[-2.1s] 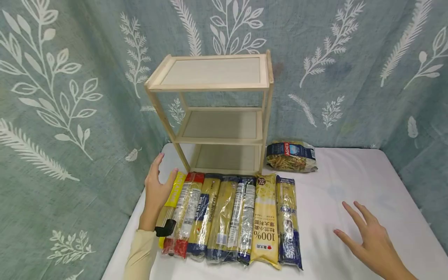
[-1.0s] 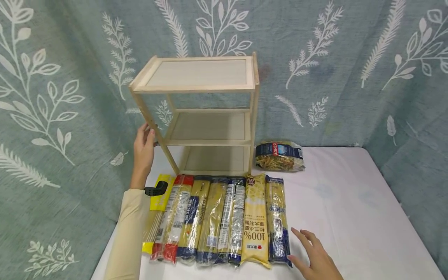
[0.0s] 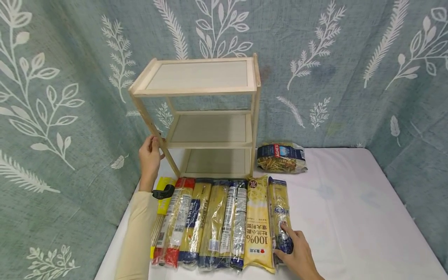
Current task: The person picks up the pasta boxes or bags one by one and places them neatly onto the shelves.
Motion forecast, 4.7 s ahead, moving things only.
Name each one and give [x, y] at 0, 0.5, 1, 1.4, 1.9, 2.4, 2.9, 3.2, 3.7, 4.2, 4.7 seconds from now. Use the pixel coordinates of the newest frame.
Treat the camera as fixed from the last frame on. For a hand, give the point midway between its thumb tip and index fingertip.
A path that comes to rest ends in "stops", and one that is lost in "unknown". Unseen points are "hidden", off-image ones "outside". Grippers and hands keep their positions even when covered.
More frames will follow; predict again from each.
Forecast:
clear and blue spaghetti bag with blue lettering: [281, 219] [291, 201] [301, 178] [304, 160] [308, 127] [297, 93] [266, 62] [246, 59] [239, 70] stops
right hand: [268, 236] [280, 218] [292, 194] [296, 177] [299, 146] [289, 112] [258, 74] [238, 68] [225, 76] [219, 77] [232, 89]

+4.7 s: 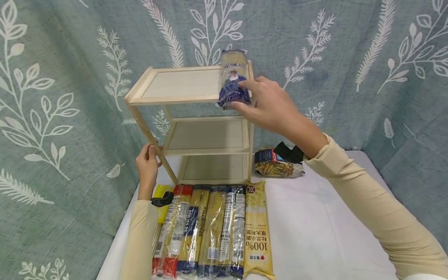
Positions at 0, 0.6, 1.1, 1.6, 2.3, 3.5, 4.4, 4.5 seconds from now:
right hand: [227, 94] [247, 117] [253, 149] [256, 183] [258, 209] [239, 231] [245, 226] [247, 226]

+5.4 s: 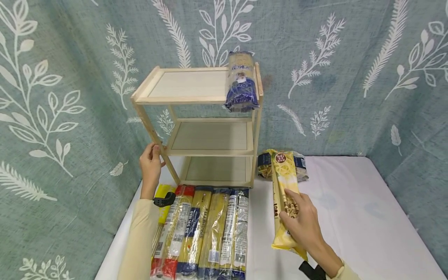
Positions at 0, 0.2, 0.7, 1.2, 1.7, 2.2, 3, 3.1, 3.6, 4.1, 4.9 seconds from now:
yellow 100% durum wheat pasta bag: [288, 200] [293, 183] [301, 151] [307, 110] [279, 64] [232, 50] [208, 78] stops
right hand: [276, 200] [282, 185] [290, 152] [295, 113] [266, 66] [220, 44] [196, 73] [192, 77] [182, 96] [184, 95] [196, 84]

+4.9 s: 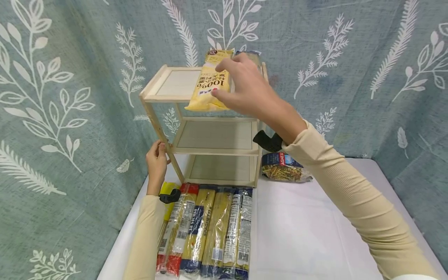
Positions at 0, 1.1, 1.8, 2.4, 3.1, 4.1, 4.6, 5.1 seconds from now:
navy spaghetti bag with white nutrition labels: [239, 231] [239, 231] [239, 231] [239, 231] [240, 230] [240, 230] [242, 230] [252, 233]
right hand: [206, 82] [236, 168] [238, 199] [233, 217] [222, 228] [224, 226] [229, 225] [242, 225]

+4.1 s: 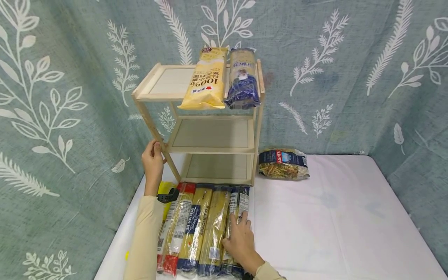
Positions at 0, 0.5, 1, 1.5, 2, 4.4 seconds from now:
navy spaghetti bag with white nutrition labels: [237, 229] [238, 229] [249, 232] [262, 228] [286, 202] hidden
right hand: [220, 225] [226, 224] [239, 224] [252, 218] [278, 190] unknown

